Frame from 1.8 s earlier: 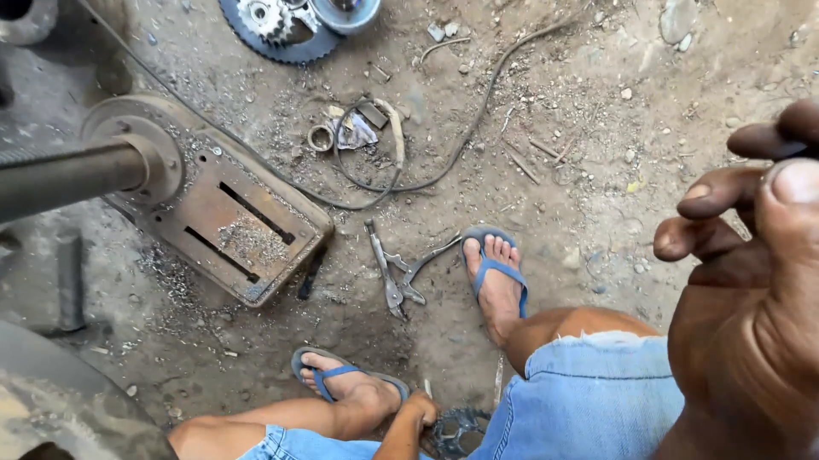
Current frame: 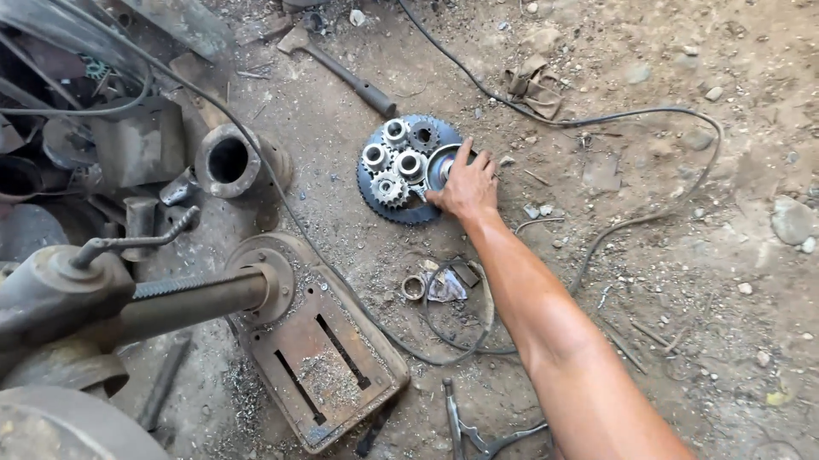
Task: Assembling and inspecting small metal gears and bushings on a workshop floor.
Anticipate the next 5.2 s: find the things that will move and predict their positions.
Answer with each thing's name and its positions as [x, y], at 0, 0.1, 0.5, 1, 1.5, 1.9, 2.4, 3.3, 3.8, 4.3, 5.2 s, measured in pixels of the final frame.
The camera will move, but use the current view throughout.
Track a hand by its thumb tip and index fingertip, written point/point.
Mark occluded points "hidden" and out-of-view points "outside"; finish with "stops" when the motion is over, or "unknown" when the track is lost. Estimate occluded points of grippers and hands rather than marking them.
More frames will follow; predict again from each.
shiny steel drum pulley with hub: [445, 167] [449, 174] outside outside outside outside outside outside outside outside outside
right hand: [422, 202]/[472, 146] [427, 205]/[477, 155] outside/[360, 437] outside outside outside outside outside unknown

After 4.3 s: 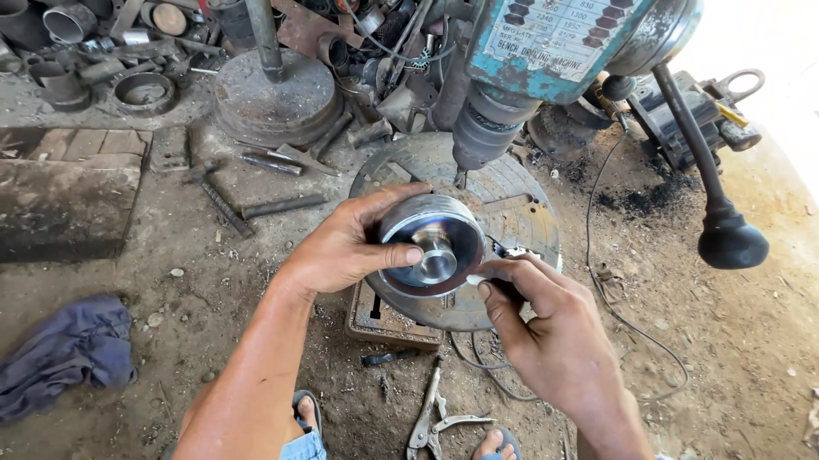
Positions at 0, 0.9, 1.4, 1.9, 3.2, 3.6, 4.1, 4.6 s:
small white chalk piece: [475, 279] [461, 268] [444, 270] [441, 269] hidden hidden hidden [488, 268]
left hand: [419, 256]/[430, 192] [414, 263]/[421, 187] [412, 264]/[413, 184] stops
right hand: [484, 290]/[477, 265] [467, 281]/[468, 262] [451, 276]/[451, 266] [448, 273]/[450, 265] [446, 274]/[449, 268] [446, 275]/[451, 268] [446, 268]/[450, 263] [492, 283]/[498, 270]

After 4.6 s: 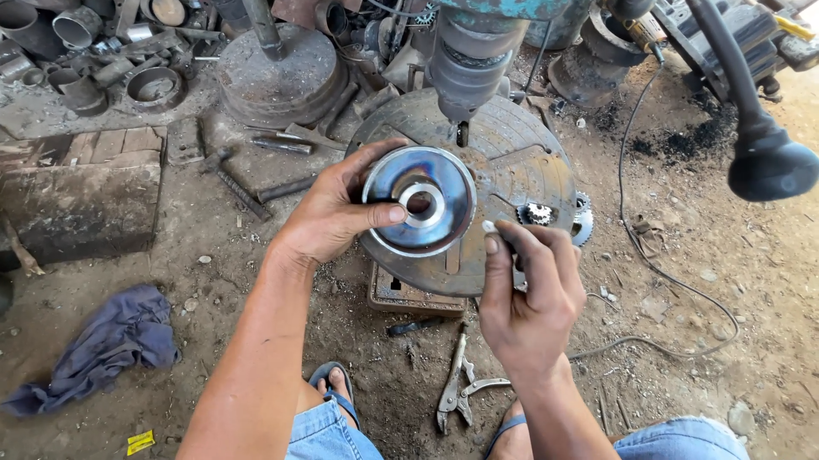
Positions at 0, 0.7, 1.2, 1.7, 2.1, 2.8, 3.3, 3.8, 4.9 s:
shiny steel drum pulley with hub: [418, 201] [418, 202] [417, 201] [419, 201] [419, 202] [396, 209] [362, 210] [325, 237] [364, 258]
small white chalk piece: [489, 226] [439, 227] [444, 227] [441, 224] [441, 224] [476, 236] [454, 245] [427, 251] hidden
left hand: [407, 219]/[403, 145] [413, 212]/[404, 148] [414, 212]/[404, 148] [412, 211]/[402, 146] [412, 211]/[403, 148] [376, 242]/[376, 153] [349, 250]/[347, 157] [333, 286]/[317, 240] [376, 307]/[348, 258]
right hand: [490, 242]/[495, 226] [442, 228]/[444, 225] [452, 235]/[450, 227] [444, 227]/[446, 224] [445, 230]/[446, 224] [492, 242]/[479, 235] [470, 245]/[450, 238] [435, 263]/[424, 255] [408, 364]/[379, 287]

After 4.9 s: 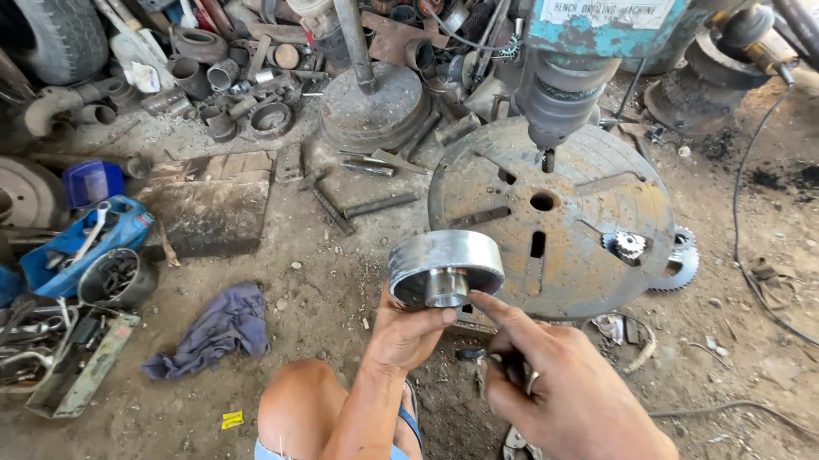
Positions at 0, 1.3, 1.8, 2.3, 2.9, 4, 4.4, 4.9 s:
small white chalk piece: hidden [463, 289] [464, 289] [462, 291] [470, 311] [459, 294] [460, 313] [524, 321]
left hand: [453, 315]/[431, 267] [462, 323]/[430, 267] [462, 326]/[424, 256] [462, 325]/[423, 257] [458, 323]/[429, 261] [457, 325]/[427, 256] [458, 324]/[430, 263] [450, 299]/[423, 247]
right hand: [485, 370]/[461, 293] [470, 309]/[476, 286] [469, 306]/[474, 287] [466, 308]/[470, 290] [476, 327]/[474, 305] [465, 312]/[463, 293] [466, 329]/[464, 308] [527, 335]/[528, 321]

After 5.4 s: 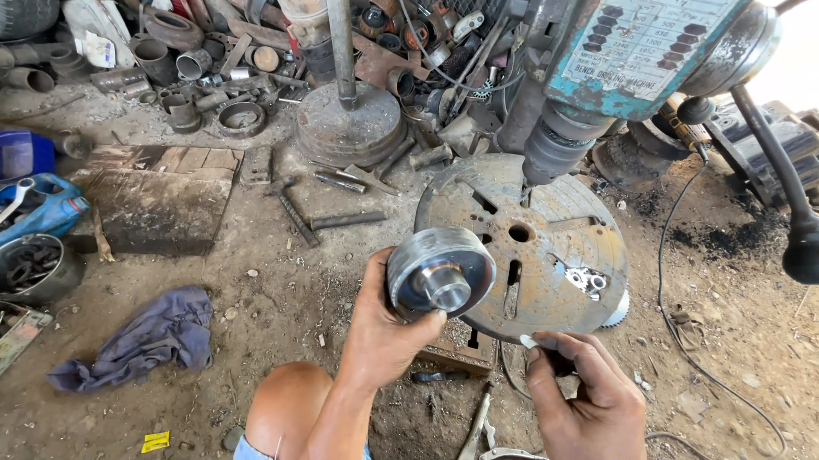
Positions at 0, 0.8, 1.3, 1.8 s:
small white chalk piece: [527, 341] [546, 345] [766, 345] [719, 372]
left hand: [441, 316]/[414, 257] [438, 306]/[417, 227] stops
right hand: [535, 355]/[532, 342] [551, 358]/[550, 345] [774, 357]/[781, 341] [729, 382]/[731, 371]

